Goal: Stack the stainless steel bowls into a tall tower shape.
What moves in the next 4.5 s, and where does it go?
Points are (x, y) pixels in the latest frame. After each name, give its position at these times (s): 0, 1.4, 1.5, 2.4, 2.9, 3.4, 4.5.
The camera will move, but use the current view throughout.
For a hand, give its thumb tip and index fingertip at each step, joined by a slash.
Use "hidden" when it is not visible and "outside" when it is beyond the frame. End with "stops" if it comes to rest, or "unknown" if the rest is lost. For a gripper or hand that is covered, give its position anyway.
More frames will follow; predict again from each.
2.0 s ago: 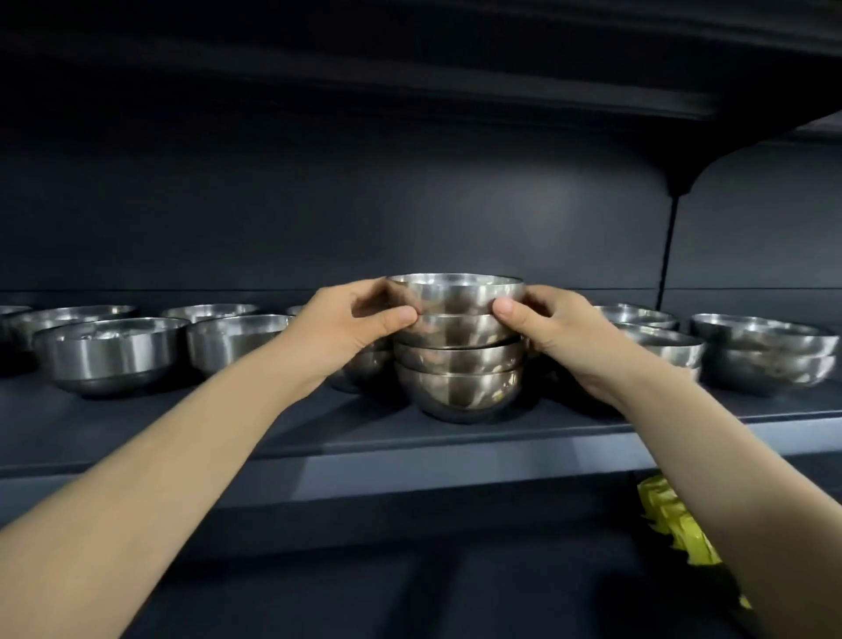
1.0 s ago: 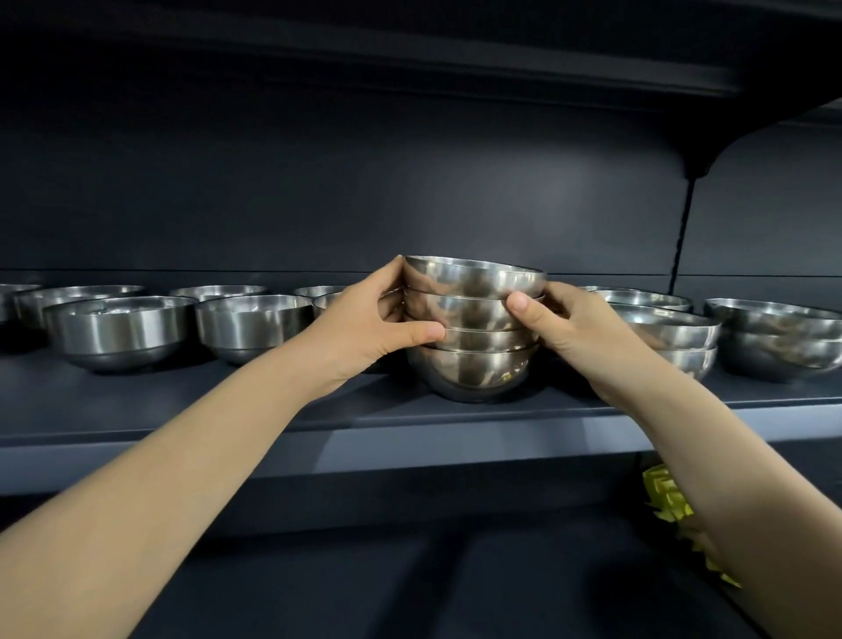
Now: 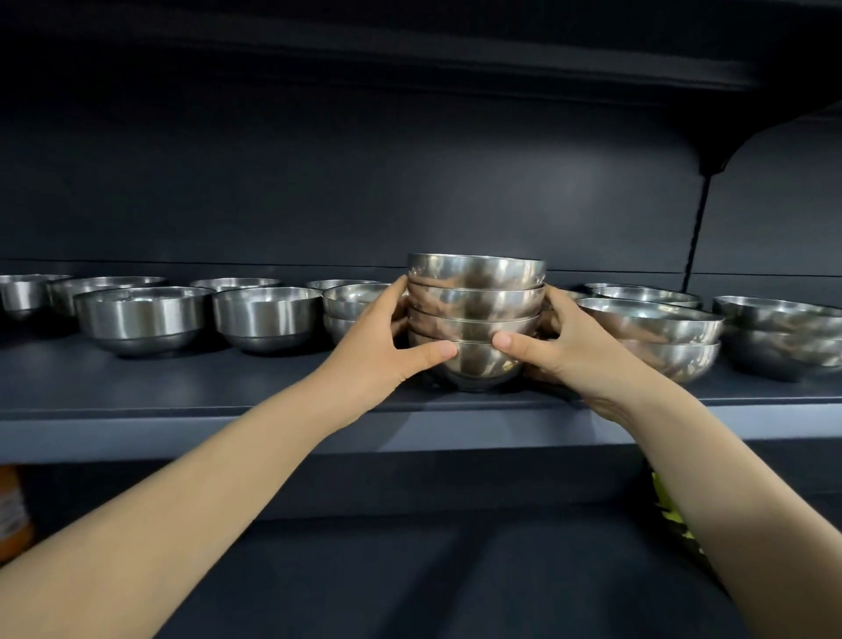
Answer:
pair of nested steel bowls: (476, 286) (21, 255) outside (32, 280) (37, 280) (23, 283) (23, 283)
pair of nested steel bowls: (474, 353) outside outside (13, 355) (25, 354) (18, 344) (18, 344)
left hand: (459, 346)/(451, 285) outside outside outside outside outside (179, 390)/(193, 338)
right hand: (493, 340)/(495, 298) outside outside outside outside/(27, 284) outside/(96, 293) (410, 398)/(430, 328)

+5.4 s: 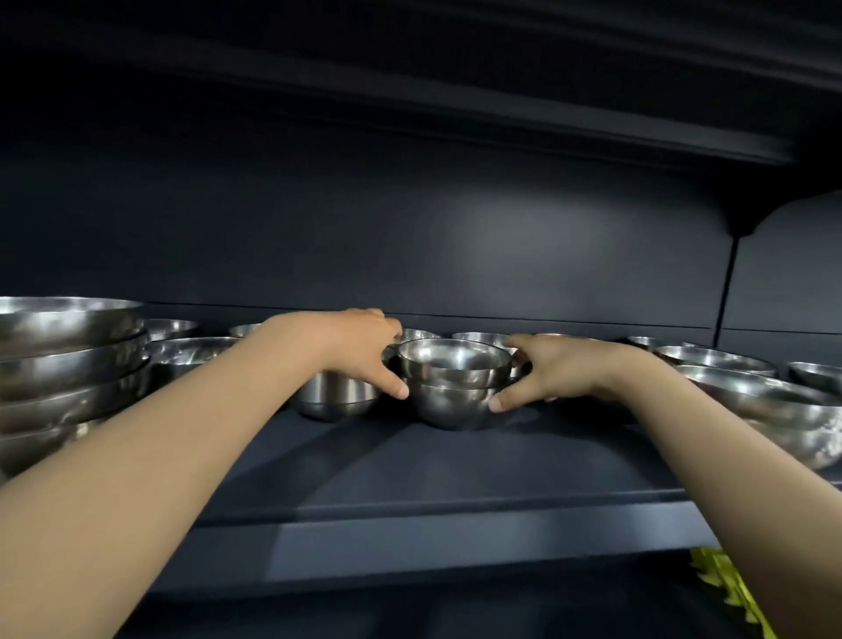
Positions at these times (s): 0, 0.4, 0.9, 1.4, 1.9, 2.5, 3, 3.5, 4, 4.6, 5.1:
pair of nested steel bowls: (454, 382) (453, 382) (469, 366) (462, 338) (474, 333) (239, 252) outside (15, 261) (33, 275) (57, 277) (60, 270)
left hand: (410, 392)/(402, 335) (405, 411)/(420, 372) (438, 391)/(422, 306) (426, 381)/(414, 295) (435, 372)/(435, 301) (69, 196)/(163, 195) outside outside outside outside outside
right hand: (484, 408)/(486, 359) (479, 404)/(474, 359) (512, 376)/(496, 344) (502, 338)/(505, 290) (545, 336)/(522, 271) (294, 187)/(304, 241) outside outside/(45, 264) outside/(64, 286) outside/(65, 286) (101, 258)/(128, 287)

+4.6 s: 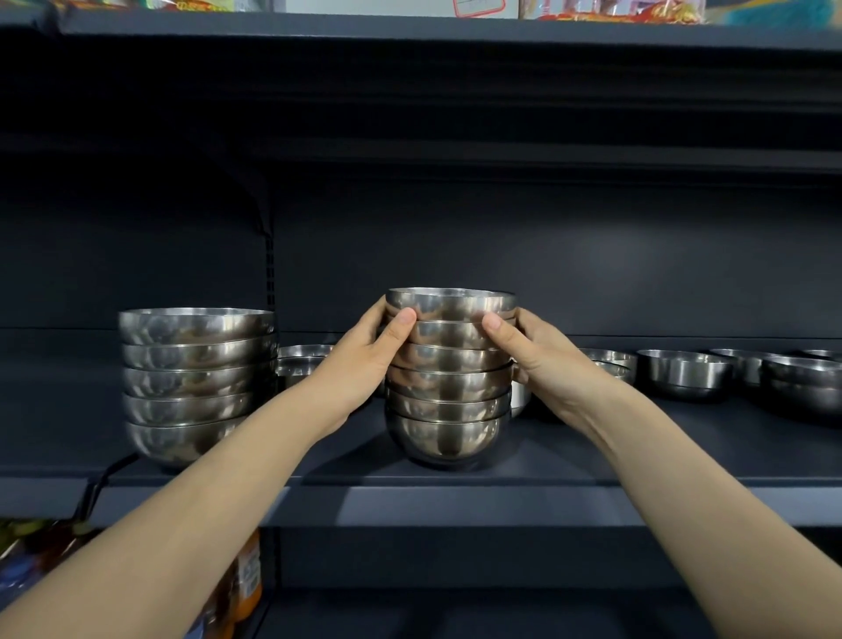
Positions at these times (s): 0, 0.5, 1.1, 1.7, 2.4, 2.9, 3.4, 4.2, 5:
left hand: (413, 310)/(428, 316) (389, 311)/(381, 298) (595, 461)/(538, 396) outside outside outside outside outside outside
right hand: (471, 311)/(472, 323) (536, 305)/(522, 323) (816, 478)/(773, 423) outside outside outside outside outside outside

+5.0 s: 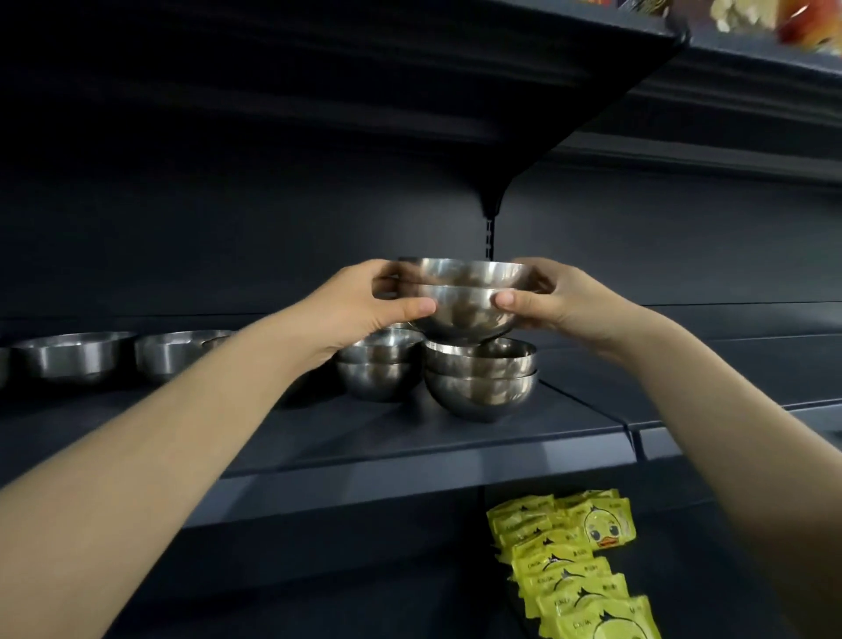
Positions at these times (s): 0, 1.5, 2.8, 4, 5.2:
pair of nested steel bowls: (462, 299) (478, 328) stops
pair of nested steel bowls: (264, 357) (264, 357) (264, 357) (267, 369) (239, 332)
left hand: (437, 310)/(433, 283) (455, 351)/(449, 327) (30, 422)/(32, 402) (222, 378)/(227, 358) (183, 351)/(198, 329)
right hand: (481, 303)/(491, 292) (511, 332)/(507, 307) (231, 410)/(266, 362) (272, 388)/(277, 350) (234, 352)/(269, 313)

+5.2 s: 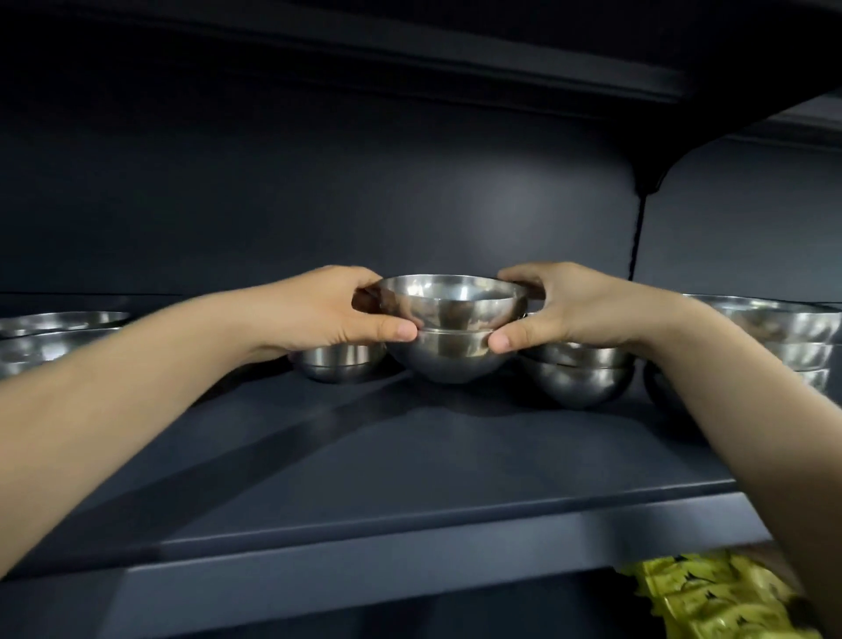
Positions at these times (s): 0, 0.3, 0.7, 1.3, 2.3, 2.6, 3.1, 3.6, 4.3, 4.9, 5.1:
pair of nested steel bowls: (776, 329) (776, 329) (776, 329) (776, 329) (758, 341) (752, 340) (763, 343) (675, 313) (459, 340) stops
pair of nested steel bowls: (805, 385) (805, 385) (805, 385) (805, 385) (785, 407) (771, 405) (781, 415) (689, 400) (463, 421) stops
pair of nested steel bowls: (451, 327) (546, 268) (787, 212) (764, 271) (770, 280) (767, 280) (780, 279) (690, 241) (461, 271) (469, 272) (469, 272)
left hand: (434, 352)/(415, 322) (524, 270)/(502, 253) (784, 200)/(731, 203) (745, 275)/(738, 271) (804, 350)/(692, 291) (761, 403)/(725, 304) (760, 411)/(726, 297) (719, 423)/(601, 257) (453, 439)/(395, 280) (436, 389)/(365, 319) (481, 349)/(451, 336)
right hand: (478, 354)/(481, 304) (616, 284)/(569, 224) outside/(813, 209) (830, 288)/(755, 239) outside/(762, 293) outside/(749, 323) (839, 409)/(770, 328) (750, 396)/(673, 311) (478, 404)/(481, 332) (617, 391)/(557, 341) (669, 364)/(640, 354)

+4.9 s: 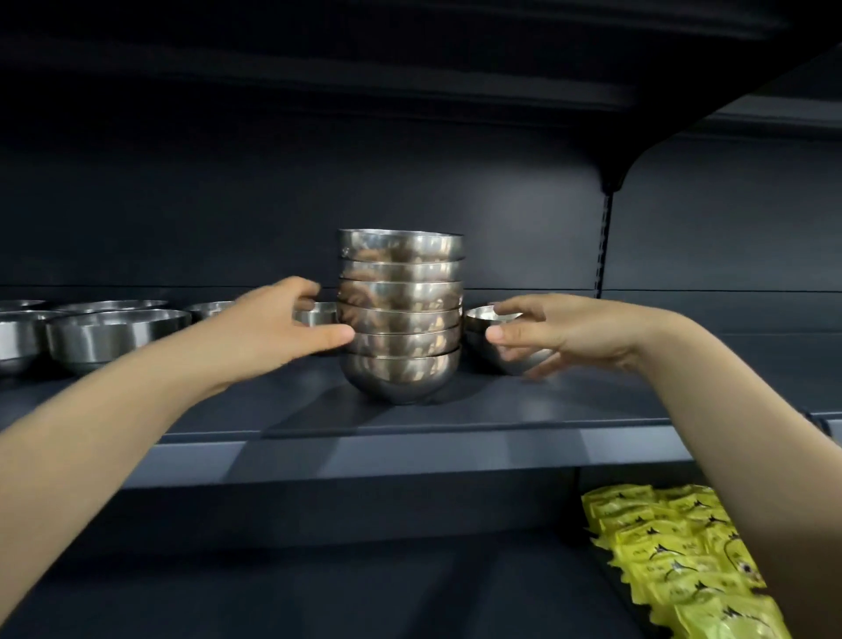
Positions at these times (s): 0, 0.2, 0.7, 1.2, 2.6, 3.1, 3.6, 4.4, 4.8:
pair of nested steel bowls: (500, 340) (500, 340) (541, 333) (513, 336) (523, 157) (390, 185) (399, 202) stops
left hand: (363, 337)/(327, 293) (377, 302)/(361, 295) (568, 323)/(522, 289) (537, 332)/(473, 318) (539, 127)/(495, 126) (383, 165)/(358, 163) (377, 186)/(364, 196) (349, 237)/(325, 227) (369, 337)/(365, 289)
right hand: (488, 337)/(483, 312) (548, 323)/(542, 320) (584, 331)/(570, 299) (540, 344)/(517, 310) (578, 149)/(549, 160) (406, 173)/(416, 191) (406, 184)/(421, 212) (408, 256)/(428, 232) (406, 351)/(423, 303)

